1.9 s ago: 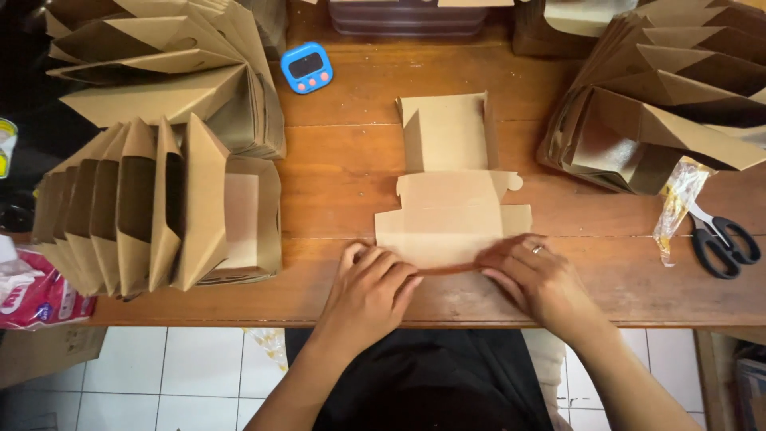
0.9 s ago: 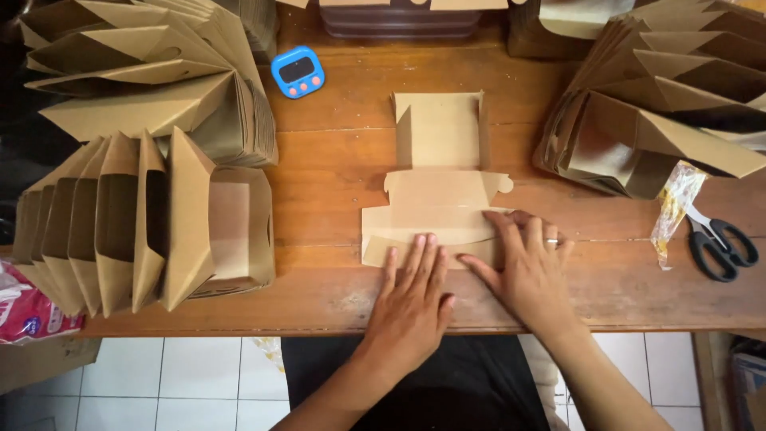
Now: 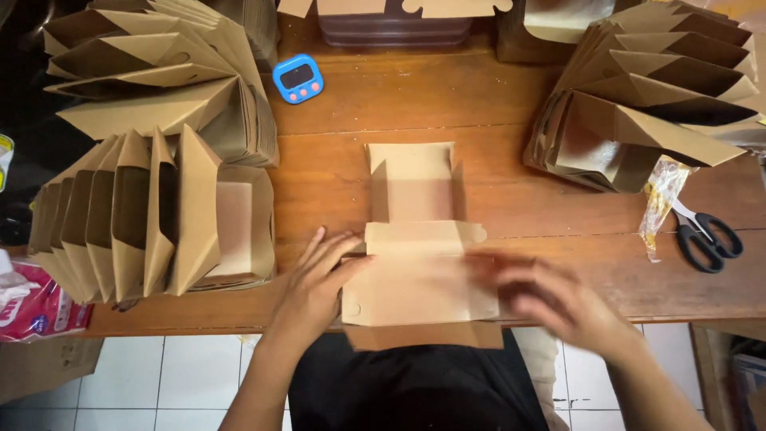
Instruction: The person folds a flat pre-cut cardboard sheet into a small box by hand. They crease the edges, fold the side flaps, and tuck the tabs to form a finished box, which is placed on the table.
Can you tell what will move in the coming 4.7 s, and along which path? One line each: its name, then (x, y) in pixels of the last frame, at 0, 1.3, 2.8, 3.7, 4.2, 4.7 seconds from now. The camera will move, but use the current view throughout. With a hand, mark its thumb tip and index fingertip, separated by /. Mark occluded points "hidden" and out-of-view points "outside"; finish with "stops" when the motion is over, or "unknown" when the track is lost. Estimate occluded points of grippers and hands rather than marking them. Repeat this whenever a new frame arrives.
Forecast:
brown pre-cut cardboard box blank: (419, 245) (450, 222) (431, 182) (432, 184) (425, 188) (423, 191)
left hand: (338, 269)/(369, 259) (396, 270)/(386, 268) (405, 217)/(342, 181) (446, 273)/(419, 225) (396, 281)/(382, 220) (367, 250)/(333, 209)
right hand: (514, 305)/(496, 283) (491, 275)/(487, 243) (473, 217)/(521, 173) (469, 255)/(468, 221) (502, 236)/(534, 193) (493, 237)/(504, 225)

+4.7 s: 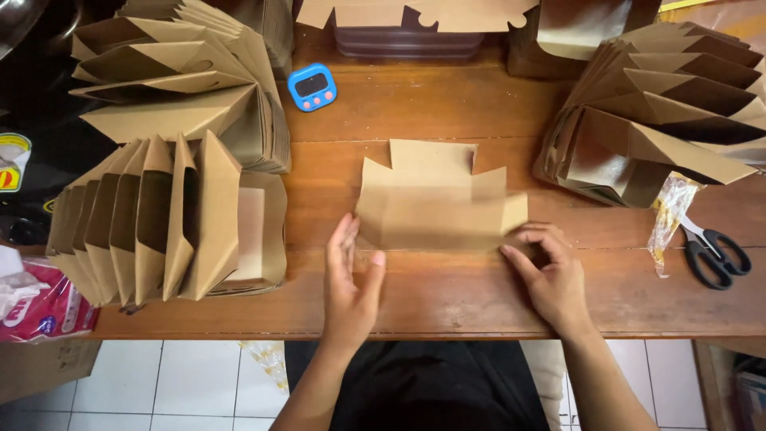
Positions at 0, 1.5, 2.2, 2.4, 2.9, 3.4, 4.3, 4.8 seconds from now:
brown pre-cut cardboard box blank: (436, 201) (444, 275) (451, 303) (453, 313) (449, 310) (458, 314) (443, 285) (443, 280)
left hand: (380, 258)/(346, 217) (396, 256)/(376, 218) (392, 259)/(401, 242) (396, 279)/(402, 277) (395, 297)/(418, 264) (424, 353)/(431, 280) (397, 221)/(390, 200) (401, 213)/(408, 181)
right hand: (503, 248)/(514, 237) (471, 258)/(500, 230) (484, 257)/(481, 248) (494, 272)/(480, 267) (492, 302)/(473, 252) (475, 348)/(474, 259) (473, 224)/(473, 190) (470, 209)/(466, 183)

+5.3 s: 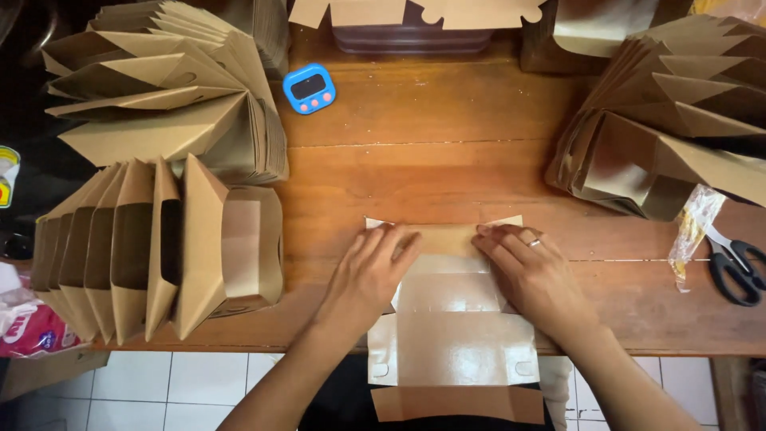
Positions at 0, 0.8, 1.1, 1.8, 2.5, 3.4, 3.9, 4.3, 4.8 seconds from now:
brown pre-cut cardboard box blank: (450, 305) (453, 312) (453, 312) (452, 311) (452, 301) (454, 292) (463, 286) (460, 274) (471, 245)
left hand: (391, 250)/(422, 238) (444, 283)/(447, 243) (440, 272)/(435, 241) (440, 267)/(428, 234) (402, 245)/(371, 208) (394, 249)/(389, 218) (404, 258)/(410, 234) (409, 265)/(401, 221) (438, 288)/(444, 263)
right hand: (492, 256)/(475, 246) (466, 267)/(464, 245) (465, 267)/(462, 239) (459, 266)/(455, 238) (505, 226)/(503, 218) (527, 223)/(559, 196) (532, 221)/(539, 230) (507, 245)/(530, 227) (542, 224)/(561, 214)

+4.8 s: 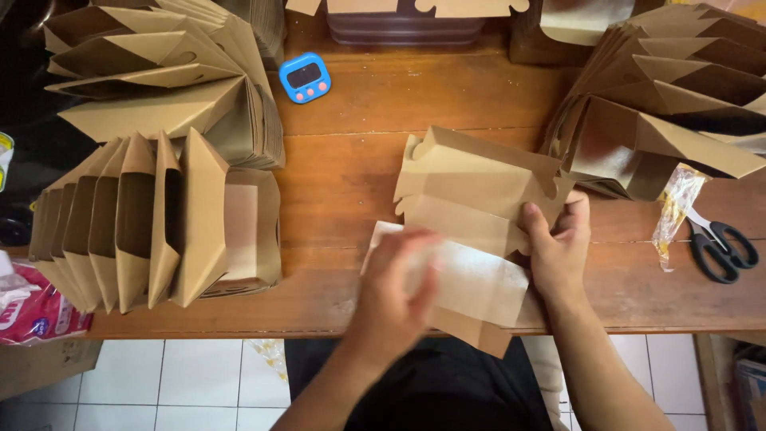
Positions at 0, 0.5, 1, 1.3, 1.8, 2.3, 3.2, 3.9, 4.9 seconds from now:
brown pre-cut cardboard box blank: (464, 230) (413, 236) (425, 216) (421, 211) (434, 243) (427, 234) (422, 230) (414, 226) (438, 205)
left hand: (433, 262)/(439, 239) (484, 233)/(468, 213) (459, 221)/(463, 218) (465, 227)/(460, 218) (459, 259)/(452, 250) (482, 264)/(469, 264) (480, 256)/(470, 262) (475, 248)/(463, 256) (474, 264)/(485, 258)
right hand: (532, 208)/(550, 198) (489, 254)/(480, 219) (475, 263)/(479, 241) (472, 267)/(487, 233) (496, 290)/(490, 267) (486, 255)/(506, 247) (481, 243)/(497, 228) (478, 247)/(482, 237) (566, 227)/(543, 256)

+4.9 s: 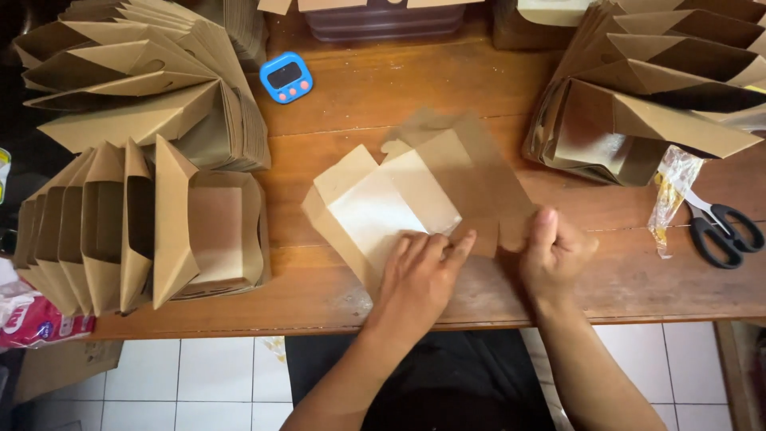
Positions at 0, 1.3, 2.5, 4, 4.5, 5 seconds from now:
brown pre-cut cardboard box blank: (419, 198) (394, 198) (387, 203) (432, 199) (406, 216) (392, 215)
left hand: (454, 256)/(466, 249) (450, 233)/(451, 232) (442, 244)/(453, 243) (450, 211)/(450, 210) (452, 244)/(459, 244) (442, 245)/(451, 249)
right hand: (551, 214)/(531, 245) (469, 233)/(486, 205) (463, 240)/(464, 232) (516, 289)/(485, 224) (475, 241)/(499, 239) (465, 242)/(484, 237)

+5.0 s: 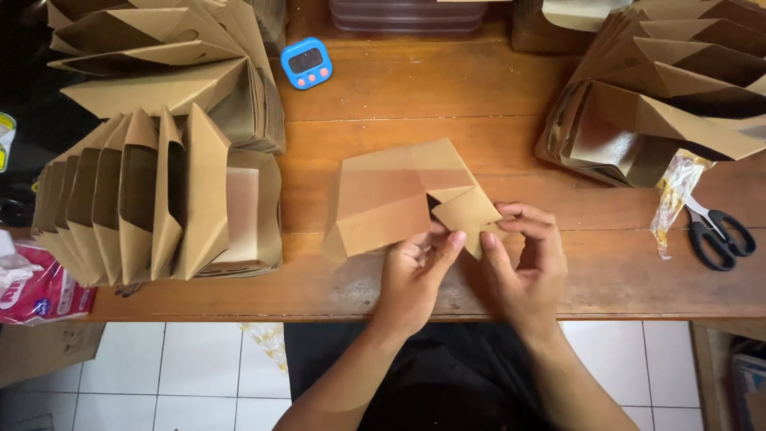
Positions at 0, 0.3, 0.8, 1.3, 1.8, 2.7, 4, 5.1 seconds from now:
brown pre-cut cardboard box blank: (416, 201) (441, 167) (523, 172) (443, 205) (447, 206) (433, 210) (418, 244) (407, 267)
left hand: (468, 231)/(475, 236) (465, 225)/(463, 220) (476, 239)/(473, 232) (474, 236)/(467, 234) (468, 231)/(464, 233) (474, 253)/(473, 242) (480, 267)/(473, 257) (484, 276)/(479, 257)
right hand: (487, 232)/(506, 227) (475, 250)/(477, 238) (507, 236)/(533, 212) (497, 255)/(482, 248) (500, 253)/(483, 242) (509, 252)/(536, 216) (504, 248)/(498, 247) (498, 266)/(501, 261)

